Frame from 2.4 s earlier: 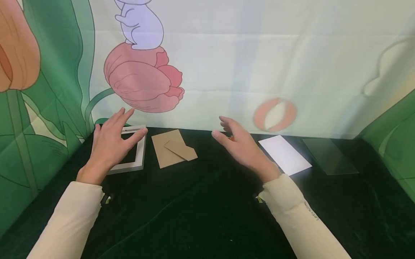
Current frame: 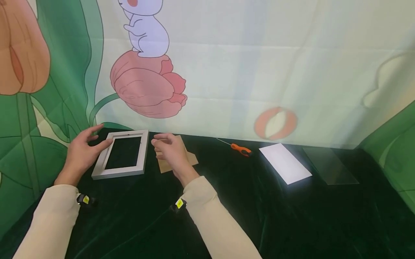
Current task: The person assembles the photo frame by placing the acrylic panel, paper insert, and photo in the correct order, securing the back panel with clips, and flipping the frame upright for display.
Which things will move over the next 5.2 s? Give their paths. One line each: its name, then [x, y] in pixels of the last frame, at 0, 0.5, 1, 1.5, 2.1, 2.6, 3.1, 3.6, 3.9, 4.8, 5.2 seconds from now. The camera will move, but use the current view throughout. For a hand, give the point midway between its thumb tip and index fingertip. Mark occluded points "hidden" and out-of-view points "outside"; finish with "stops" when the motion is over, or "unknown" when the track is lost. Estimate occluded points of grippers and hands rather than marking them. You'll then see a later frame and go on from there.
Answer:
white photo frame: [123, 153] [123, 153] [122, 153] [123, 153] [122, 149] [123, 146] [125, 145] [127, 146] [129, 145] [144, 137] [155, 136]
left hand: [115, 131] [112, 134] [111, 139] [112, 147] [110, 145] [111, 142] [111, 140] [113, 139] [115, 138] [128, 130] [138, 129]
right hand: [159, 138] [149, 147] [148, 153] [147, 157] [147, 155] [149, 149] [151, 145] [153, 144] [155, 143] [171, 135] [182, 134]

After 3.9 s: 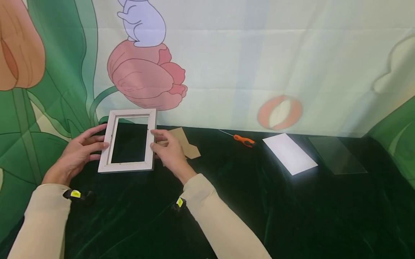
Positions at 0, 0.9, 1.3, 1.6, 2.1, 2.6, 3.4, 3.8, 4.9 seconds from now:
white photo frame: [129, 140] [144, 131] [155, 129] [164, 130] [176, 133] [190, 138] [205, 145] [211, 150] [221, 163]
left hand: [116, 133] [128, 124] [138, 123] [145, 122] [156, 125] [169, 131] [184, 137] [190, 140] [200, 152]
right hand: [156, 137] [172, 128] [182, 127] [189, 128] [200, 131] [213, 133] [226, 140] [231, 145] [238, 156]

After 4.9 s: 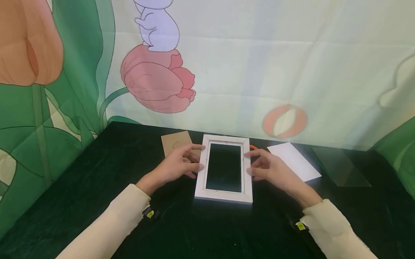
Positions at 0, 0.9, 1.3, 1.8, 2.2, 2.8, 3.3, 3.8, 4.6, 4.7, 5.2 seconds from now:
white photo frame: [225, 168] [231, 174] [230, 175] [231, 175] [232, 176] stops
left hand: [205, 155] [210, 160] [211, 160] [212, 162] [212, 163] stops
right hand: [243, 161] [247, 165] [248, 166] [249, 166] [249, 166] [248, 167] [248, 169] [249, 168] [249, 167] [250, 166] [261, 154]

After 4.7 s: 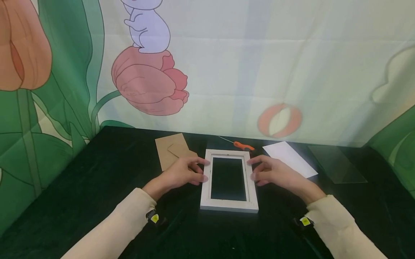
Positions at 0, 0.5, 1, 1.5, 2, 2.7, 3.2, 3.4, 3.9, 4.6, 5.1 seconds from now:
right hand: [246, 166] [256, 153] [266, 147] [275, 144] [282, 143] [294, 141] [305, 139] [309, 139] [319, 140] [331, 142] [339, 145]

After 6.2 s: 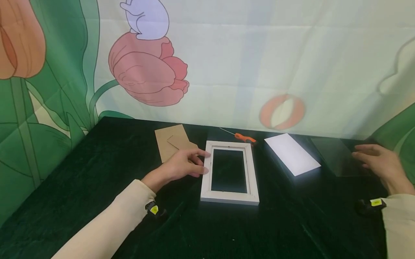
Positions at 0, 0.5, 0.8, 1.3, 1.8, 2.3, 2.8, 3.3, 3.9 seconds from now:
clear acrylic panel: [339, 157] [338, 157] [337, 157] [335, 158] [336, 157] [341, 155] [341, 147] [327, 137] [305, 135]
right hand: [346, 148] [340, 153] [338, 153] [339, 153] [345, 146] [342, 141] [342, 131] [331, 126] [306, 124]

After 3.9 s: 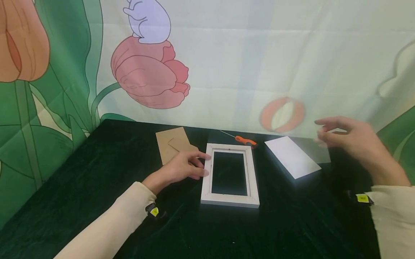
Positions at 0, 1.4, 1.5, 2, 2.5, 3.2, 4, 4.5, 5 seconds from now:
clear acrylic panel: [305, 137] [252, 148] [248, 150] [237, 156] [231, 161] [229, 165] [229, 167] [230, 168] [233, 167]
right hand: [306, 127] [260, 141] [257, 143] [247, 149] [242, 154] [240, 158] [242, 161] [243, 154] [244, 152]

